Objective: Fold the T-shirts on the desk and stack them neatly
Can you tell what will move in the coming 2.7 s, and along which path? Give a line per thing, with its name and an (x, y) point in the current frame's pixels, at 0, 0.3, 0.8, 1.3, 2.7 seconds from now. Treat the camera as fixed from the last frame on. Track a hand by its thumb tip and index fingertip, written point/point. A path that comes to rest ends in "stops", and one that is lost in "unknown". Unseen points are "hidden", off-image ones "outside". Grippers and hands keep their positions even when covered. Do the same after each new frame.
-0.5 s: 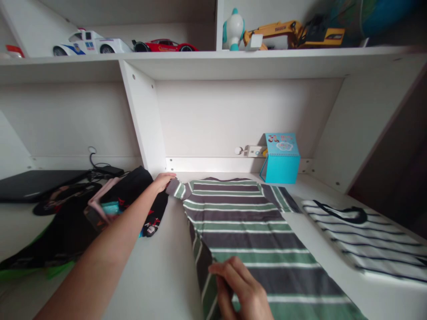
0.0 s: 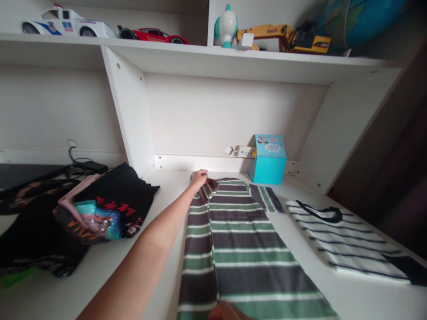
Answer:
green and gray striped T-shirt: (240, 240) (240, 241) (231, 237) (227, 230) (237, 234)
left hand: (208, 176)/(209, 170) (209, 178)/(211, 172) (196, 192)/(199, 184) (196, 192)/(199, 185) (203, 198)/(208, 193)

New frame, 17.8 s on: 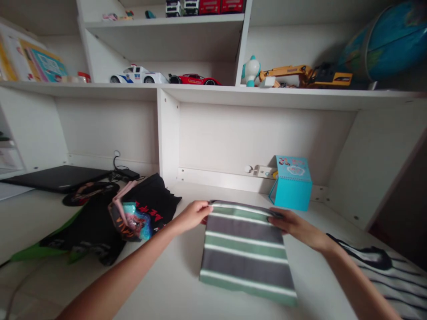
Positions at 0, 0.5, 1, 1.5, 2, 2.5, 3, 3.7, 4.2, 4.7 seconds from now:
green and gray striped T-shirt: hidden (238, 228) (235, 240) hidden (241, 261) (238, 272) (238, 279) outside outside outside
left hand: (213, 210)/(210, 219) (215, 198)/(213, 200) (214, 208)/(215, 206) (203, 206)/(209, 202) (243, 277)/(244, 260) (217, 266)/(219, 243) (199, 257)/(198, 249) (340, 264)/(337, 230) (344, 304)/(330, 264) (165, 191)/(164, 189)
right hand: (270, 222)/(265, 216) (255, 206)/(256, 206) (252, 212)/(255, 212) (280, 234)/(281, 218) (265, 253)/(260, 253) (246, 272)/(247, 246) (255, 254)/(254, 253) outside/(407, 252) unknown

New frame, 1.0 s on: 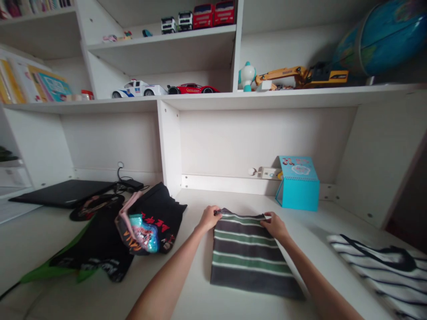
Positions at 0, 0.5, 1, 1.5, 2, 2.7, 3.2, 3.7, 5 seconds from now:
green and gray striped T-shirt: (248, 252) (254, 222) (250, 257) (244, 270) (242, 281) (417, 292) outside outside outside
black T-shirt with sequin print: (155, 219) (155, 219) (155, 219) (155, 219) (155, 219) (155, 219) (155, 219) (160, 224) (261, 264)
left hand: (221, 216)/(222, 214) (210, 216)/(217, 211) (259, 291)/(258, 271) (230, 280)/(231, 254) (211, 270)/(209, 262) (363, 272)/(355, 234) (374, 318)/(352, 272) (171, 202)/(170, 199) (250, 260)/(272, 252)
right hand: (261, 218)/(264, 217) (294, 242)/(294, 224) (280, 262)/(275, 262) (262, 284)/(260, 256) (269, 264)/(268, 263) outside unknown

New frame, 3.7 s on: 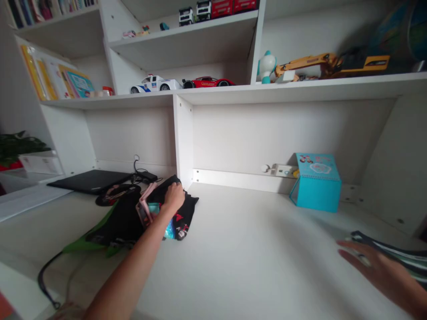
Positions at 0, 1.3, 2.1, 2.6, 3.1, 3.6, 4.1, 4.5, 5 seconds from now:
black T-shirt with sequin print: (175, 212) (280, 253) (297, 235) (275, 249) (267, 203) (271, 270) (259, 250) stops
left hand: (185, 192)/(183, 189) (268, 248)/(290, 242) (226, 221)/(228, 208) unknown
right hand: (328, 249)/(322, 242) (349, 263)/(324, 234) (401, 239)/(410, 239) (347, 177)/(335, 182) (390, 254)/(343, 224) (294, 245)/(291, 229) (282, 247)/(283, 231) (281, 249)/(282, 232) unknown

